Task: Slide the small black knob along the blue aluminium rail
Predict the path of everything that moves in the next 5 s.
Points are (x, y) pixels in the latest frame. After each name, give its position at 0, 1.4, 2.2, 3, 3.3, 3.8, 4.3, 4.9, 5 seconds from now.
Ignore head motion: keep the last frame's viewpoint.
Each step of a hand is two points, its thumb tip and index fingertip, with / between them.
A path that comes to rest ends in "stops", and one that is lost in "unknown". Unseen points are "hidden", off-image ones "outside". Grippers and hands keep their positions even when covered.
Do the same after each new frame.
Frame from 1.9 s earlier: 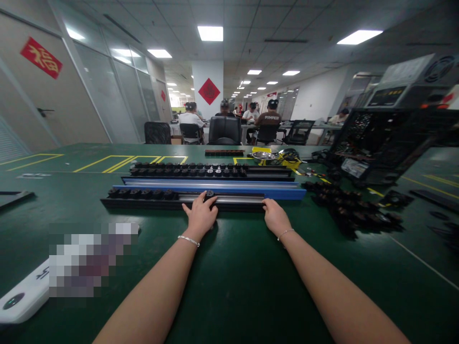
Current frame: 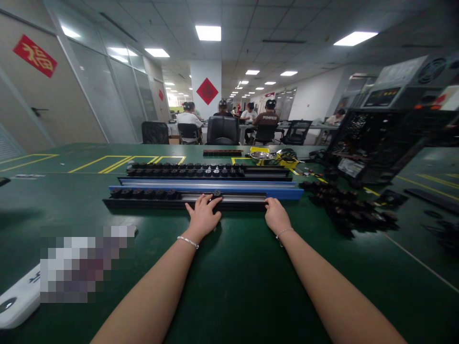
small black knob: (217, 195) (224, 196) (227, 196) (231, 196) (233, 196) (234, 196) stops
left hand: (217, 213)/(221, 199) (222, 215)/(221, 198) (222, 216)/(223, 200) (225, 217)/(228, 200) stops
right hand: (268, 206)/(263, 203) (264, 208)/(260, 199) (263, 208)/(258, 198) (253, 211)/(246, 198) (248, 214)/(240, 198) (248, 214)/(240, 200) (251, 213)/(241, 200) stops

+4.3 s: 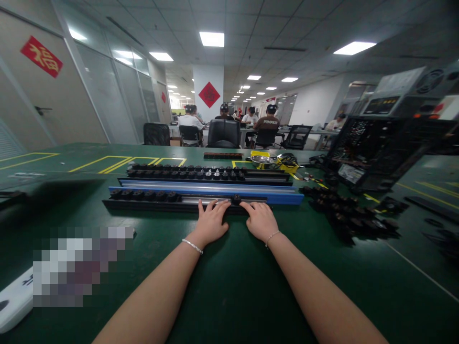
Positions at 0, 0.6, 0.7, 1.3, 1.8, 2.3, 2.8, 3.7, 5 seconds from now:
small black knob: (236, 200) (236, 199) (237, 200) (238, 200) (240, 200) (242, 199) (245, 200) (249, 200) (257, 200)
right hand: (251, 217)/(241, 204) (251, 216)/(241, 204) (252, 216)/(242, 204) (253, 215)/(243, 204) (254, 215)/(244, 204) (256, 215)/(246, 204) (258, 214)/(249, 204) (260, 213)/(252, 204) (266, 211)/(260, 205)

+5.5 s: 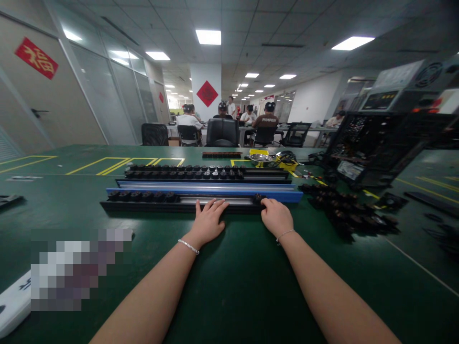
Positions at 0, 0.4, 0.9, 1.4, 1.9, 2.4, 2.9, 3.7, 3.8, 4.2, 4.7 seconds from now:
small black knob: (258, 199) (261, 198) (264, 199) (266, 199) (267, 199) (271, 199) (277, 199) (302, 202) hidden hidden hidden
right hand: (266, 209)/(261, 204) (269, 208)/(264, 204) (271, 207)/(266, 204) (272, 205)/(268, 202) (256, 206)/(256, 200) (262, 204)/(261, 199) (266, 203)/(265, 200) (293, 204)/(290, 199) (298, 208)/(296, 201) (313, 219)/(311, 216) (304, 206)/(300, 202)

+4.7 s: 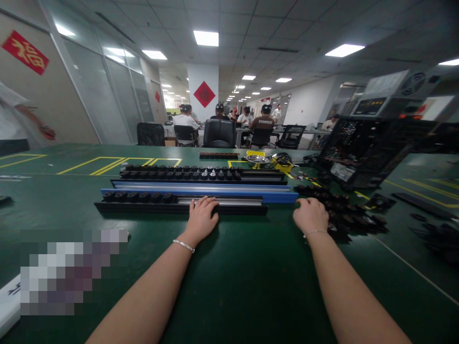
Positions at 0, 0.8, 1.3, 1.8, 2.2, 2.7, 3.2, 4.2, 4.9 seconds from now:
small black knob: (168, 198) (170, 198) (173, 198) (179, 198) (182, 199) (186, 198) (189, 198) (192, 198) (195, 198)
left hand: (215, 213)/(219, 204) (185, 202)/(179, 199) (186, 203)/(182, 200) (188, 203)/(188, 200) (190, 203)/(191, 200) (192, 204)/(193, 200) (195, 204)/(195, 199) (199, 205)/(199, 199) (202, 207)/(201, 199)
right hand: (299, 207)/(296, 203) (254, 219)/(251, 204) stops

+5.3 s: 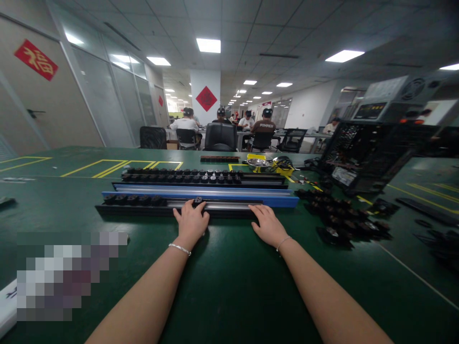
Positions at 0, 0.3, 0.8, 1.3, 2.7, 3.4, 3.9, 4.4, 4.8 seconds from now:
small black knob: (198, 202) (200, 201) (204, 201) (207, 201) (216, 203) (223, 203) (225, 204) (231, 203) (234, 203)
left hand: (204, 212)/(204, 203) (206, 213)/(206, 203) (209, 217)/(211, 203) (210, 218)/(213, 205) (212, 219)/(213, 204) (216, 221)/(218, 203) (215, 224)/(221, 205) (218, 228)/(225, 206) (219, 228)/(226, 207)
right hand: (254, 222)/(250, 207) (254, 222)/(249, 206) (254, 222)/(249, 206) (254, 222)/(249, 207) (253, 222)/(250, 206) (241, 215)/(244, 201) (224, 209)/(230, 200) (228, 205)/(233, 197) (231, 204)/(233, 198)

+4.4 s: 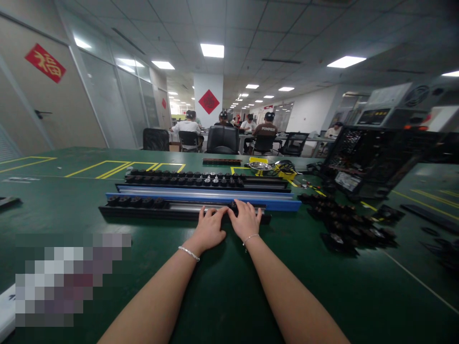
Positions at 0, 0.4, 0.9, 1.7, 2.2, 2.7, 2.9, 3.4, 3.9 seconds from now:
small black knob: (234, 206) (237, 207) (241, 206) (247, 206) (254, 206) (257, 206) (259, 206) (263, 206) (266, 207)
left hand: (221, 232)/(228, 210) (222, 232)/(229, 211) (218, 225)/(220, 208) (216, 224)/(221, 209) stops
right hand: (231, 209)/(236, 201) (234, 208)/(236, 202) (240, 209)/(241, 203) (245, 209)/(246, 204) (251, 209)/(251, 204) (255, 210)/(256, 204) (257, 209)/(258, 204) (260, 210)/(260, 204) (263, 210)/(265, 204)

